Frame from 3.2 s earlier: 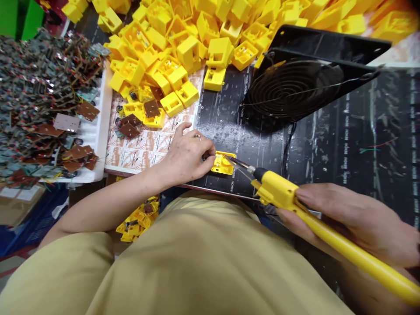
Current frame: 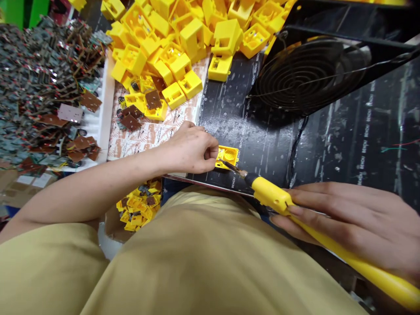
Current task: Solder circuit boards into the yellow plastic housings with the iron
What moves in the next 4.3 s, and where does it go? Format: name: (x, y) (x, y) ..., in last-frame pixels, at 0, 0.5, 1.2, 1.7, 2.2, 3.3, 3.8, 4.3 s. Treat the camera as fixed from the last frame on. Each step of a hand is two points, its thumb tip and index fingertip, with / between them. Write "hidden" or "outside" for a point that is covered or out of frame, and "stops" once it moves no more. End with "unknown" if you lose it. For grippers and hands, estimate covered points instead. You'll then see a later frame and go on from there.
yellow soldering iron: (287, 207) (295, 206) (327, 171) (310, 180) hidden (248, 145) (229, 140) (225, 137)
yellow plastic housing: (226, 157) (228, 158) (225, 157) (131, 193) hidden hidden hidden hidden
yellow plastic housing: (174, 95) (174, 95) (174, 95) (174, 95) (216, 141) (223, 155) (216, 156) hidden
yellow plastic housing: (156, 110) (156, 110) (156, 110) (156, 110) (156, 110) (202, 152) (200, 150) (205, 152)
left hand: (211, 158)/(208, 163) (212, 158)/(208, 161) (211, 152)/(212, 145) (163, 165)/(176, 148) (213, 129)/(222, 129) (199, 160)/(206, 137) unknown
right hand: (273, 214)/(282, 214) (292, 227)/(294, 221) (322, 192)/(352, 164) (299, 174)/(330, 157) unknown

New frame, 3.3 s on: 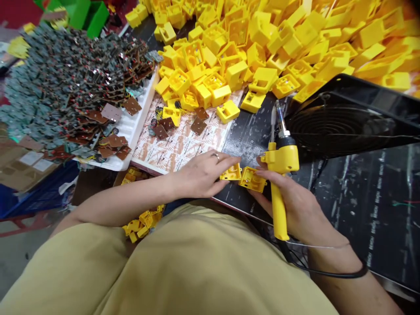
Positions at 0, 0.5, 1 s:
yellow soldering iron: (278, 175) (261, 167) (256, 163)
right hand: (253, 189)/(255, 173) (235, 187)/(240, 165) (234, 182)/(235, 162)

